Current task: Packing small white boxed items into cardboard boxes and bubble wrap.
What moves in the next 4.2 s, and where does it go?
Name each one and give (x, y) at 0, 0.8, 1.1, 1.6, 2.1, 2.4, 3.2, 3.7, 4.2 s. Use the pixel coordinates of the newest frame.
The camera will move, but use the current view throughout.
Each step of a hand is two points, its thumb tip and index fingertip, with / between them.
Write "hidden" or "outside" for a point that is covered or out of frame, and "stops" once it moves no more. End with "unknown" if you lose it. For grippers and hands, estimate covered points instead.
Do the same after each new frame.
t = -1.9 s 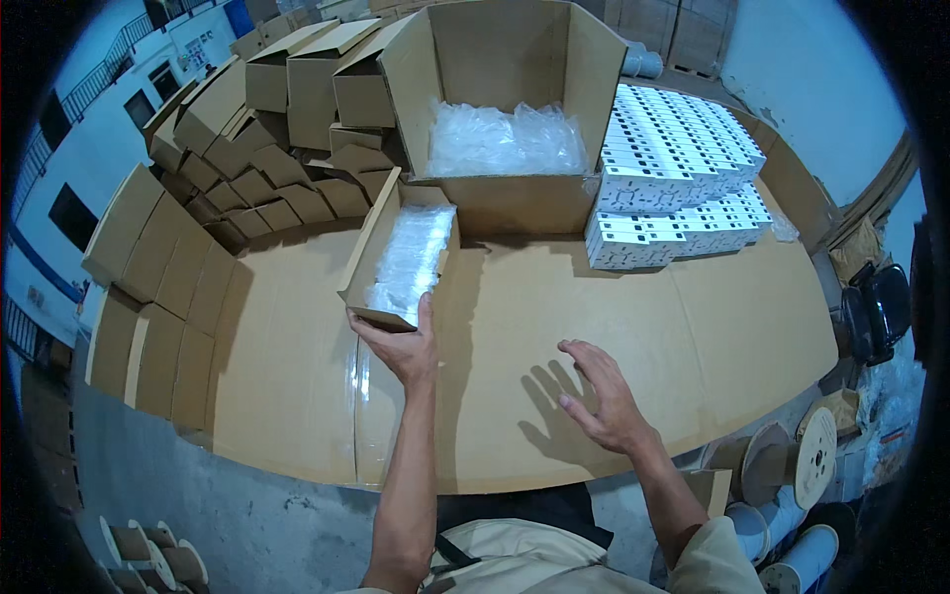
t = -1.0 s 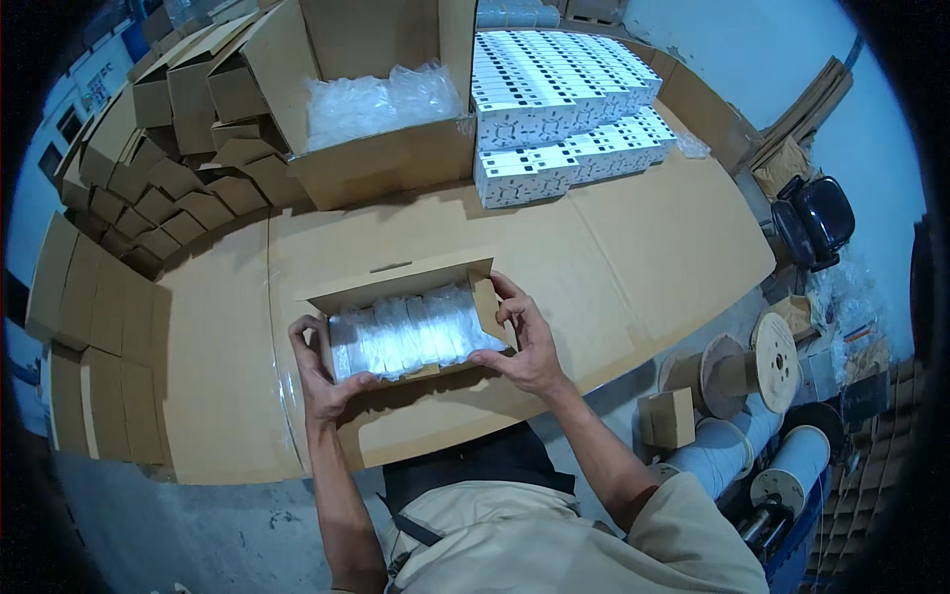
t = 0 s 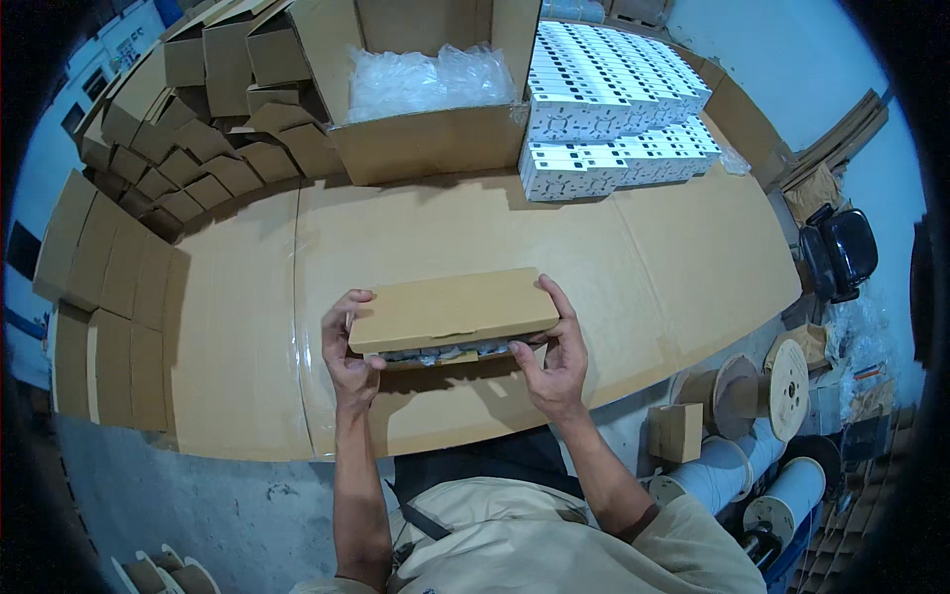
left hand: (389, 364)/(365, 316) (398, 359)/(379, 334) (398, 363)/(380, 344) (397, 369)/(395, 357) (396, 368)/(391, 358) (413, 374)/(395, 356) (439, 361)/(412, 351) (437, 365)/(410, 353) (434, 356)/(409, 347)
right hand: (510, 344)/(533, 332) (485, 372)/(489, 353) (482, 369)/(486, 354) (482, 365)/(487, 357) (520, 351)/(520, 336) (531, 346)/(534, 338) (495, 354)/(495, 342) (525, 345)/(530, 336) (519, 340)/(545, 331)

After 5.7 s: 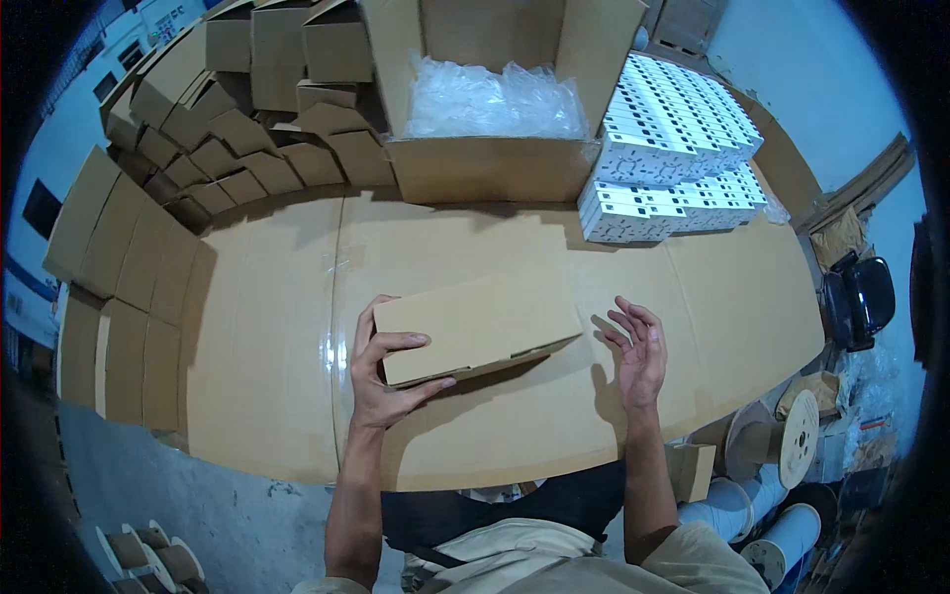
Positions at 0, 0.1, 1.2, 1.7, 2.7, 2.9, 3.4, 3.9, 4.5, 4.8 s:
brown cardboard box filled with bagged white items: (475, 330) (433, 311) (85, 338) (92, 334) (87, 334) (86, 344) stops
empty brown cardboard box with hinged lid: (230, 40) (230, 40) (230, 40) (230, 40) (230, 40) (230, 40) (230, 40) (264, 24) outside outside
left hand: (456, 381)/(427, 339) (418, 373)/(377, 336) (87, 378)/(70, 383) (88, 367)/(74, 374) (85, 368)/(61, 379) (68, 354)/(42, 374) (163, 103)/(140, 80) (256, 15)/(260, 4) outside/(198, 4) unknown
right hand: (655, 329)/(632, 304) (648, 324)/(628, 304) (647, 318)/(629, 303) (648, 316)/(627, 304) (642, 319)/(633, 302) (646, 316)/(635, 305) (642, 324)/(630, 315) (641, 332)/(629, 324) (638, 329)/(628, 322) (633, 323)/(622, 315)

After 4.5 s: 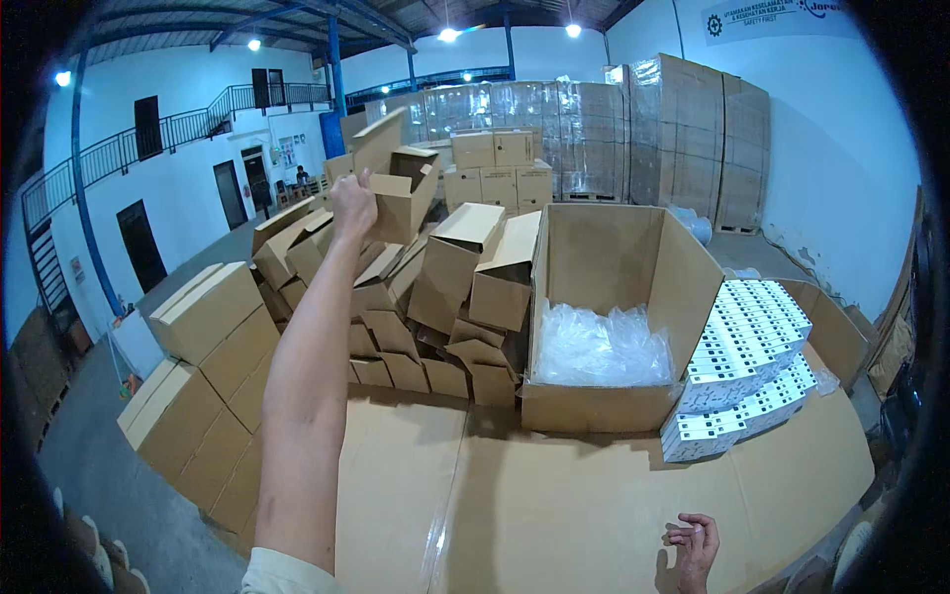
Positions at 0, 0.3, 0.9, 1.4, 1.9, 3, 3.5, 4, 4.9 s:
empty brown cardboard box with hinged lid: (398, 190) (357, 163) (454, 445) (486, 490) (486, 499) (490, 490) (483, 484) (483, 455) (470, 450)
left hand: (369, 171)/(362, 186) (296, 168)/(302, 183) (404, 488)/(407, 479) (444, 523)/(443, 519) (418, 514)/(444, 521) (473, 580)/(486, 565) (512, 560)/(449, 531) (506, 528)/(455, 498) (565, 546)/(562, 526)
right hand: (700, 522)/(692, 518) (696, 519)/(688, 514) (606, 515)/(605, 494) (525, 468)/(543, 430) (525, 467)/(541, 445) (539, 428)/(549, 436) (525, 496)/(545, 462) (522, 474)/(534, 439) (585, 492)/(588, 479)

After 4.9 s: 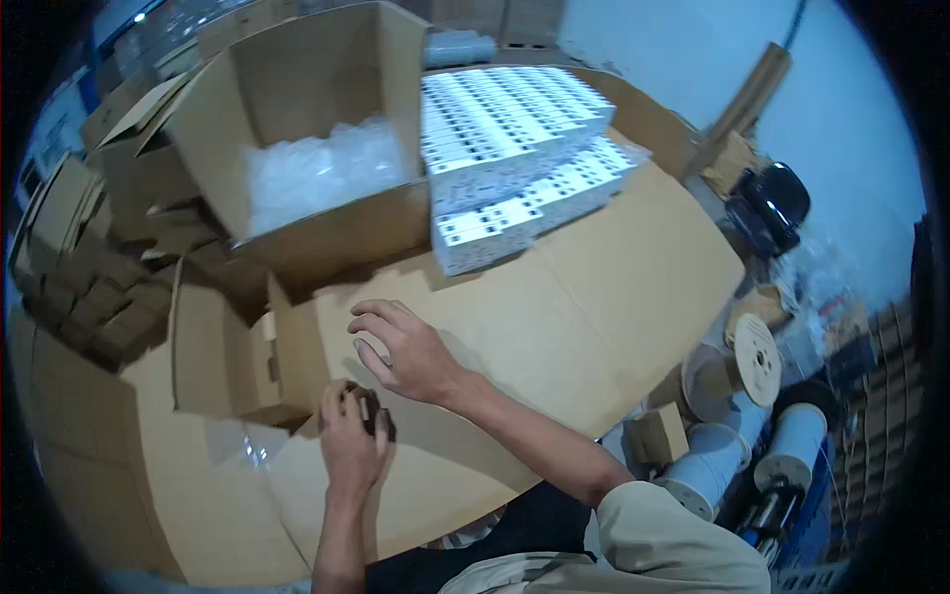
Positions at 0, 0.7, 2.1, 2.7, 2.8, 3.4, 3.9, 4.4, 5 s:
small white box with red logo: (518, 223) (518, 223) (394, 319) (384, 305) stops
left hand: (386, 413)/(368, 391) (373, 346)/(367, 329) (360, 325)/(376, 333) (369, 328)/(355, 308) (369, 331)/(357, 311) (364, 337)/(342, 306) (308, 207)/(308, 191) (284, 198)/(291, 180) (274, 102)/(270, 100)
right hand: (363, 346)/(360, 330) (537, 253)/(539, 217) (425, 331)/(409, 312) (415, 315)/(420, 289) (417, 316)/(421, 289) (430, 321)/(426, 289) (445, 321)/(435, 294) stops

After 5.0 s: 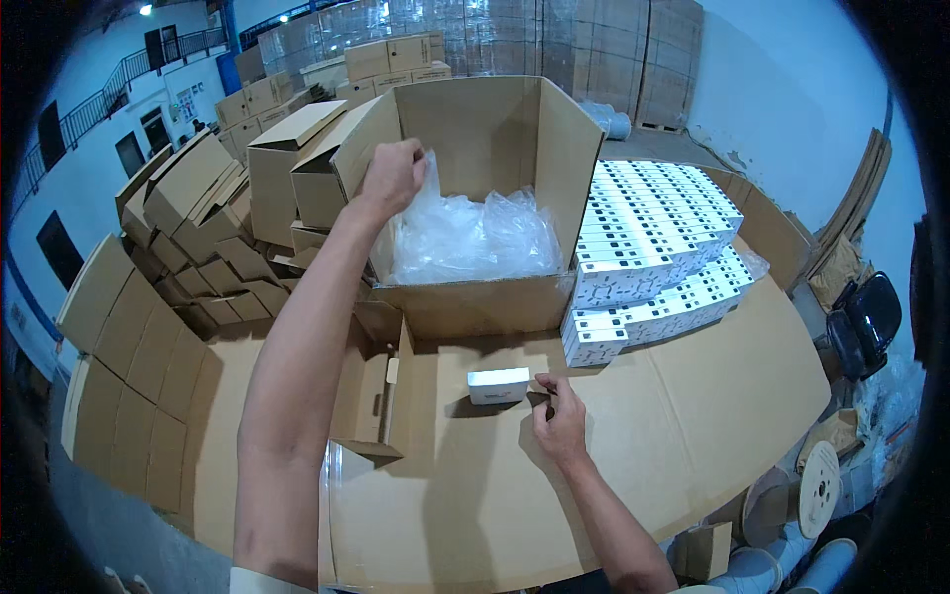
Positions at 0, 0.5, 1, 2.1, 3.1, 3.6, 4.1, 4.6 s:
clear plastic bag: (420, 200) (484, 248) (496, 463) (496, 434) (492, 434) (505, 447) stops
left hand: (427, 160)/(422, 157) (455, 206)/(457, 204) (493, 423)/(496, 420) (492, 437)/(492, 428) (455, 419)/(464, 426) (459, 422)/(463, 422) (465, 424)/(463, 420) (496, 435)/(479, 417)
right hand: (547, 403)/(544, 381) (564, 399)/(561, 385) (503, 439)/(506, 433) (535, 418)/(539, 420) (514, 450)/(522, 445) (531, 430)/(532, 430) (546, 410)/(536, 419) (539, 416)/(537, 425)

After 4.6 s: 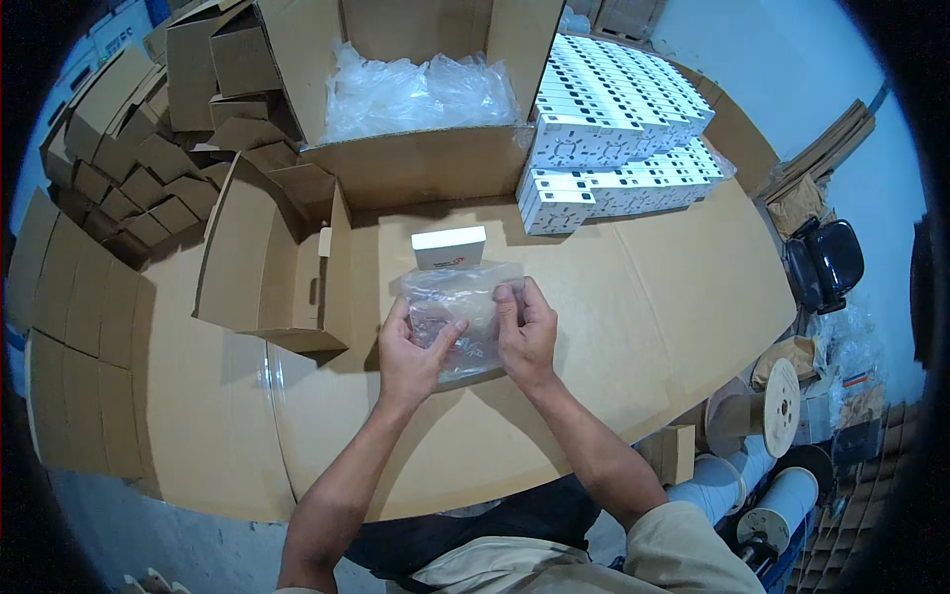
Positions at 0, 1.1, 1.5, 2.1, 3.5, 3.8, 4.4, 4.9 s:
small white box with red logo: (448, 248) (448, 248) (448, 248) (448, 248) (482, 204) (472, 225) (461, 253) (453, 276)
clear plastic bag: (462, 319) (466, 335) (460, 330) (458, 311) (447, 312) stops
left hand: (450, 310)/(428, 291) (461, 330)/(441, 294) (481, 354)/(449, 295) (473, 349)/(433, 291) (466, 348)/(421, 284) (463, 344)/(414, 282) (463, 344)/(415, 281) (457, 326)/(427, 290)
right hand: (498, 287)/(496, 298) (476, 325)/(483, 310) (465, 319)/(463, 310) (527, 227)/(509, 226) (517, 230)/(530, 213) (513, 238)/(525, 224) (502, 247)/(515, 234) (483, 261)/(491, 245)

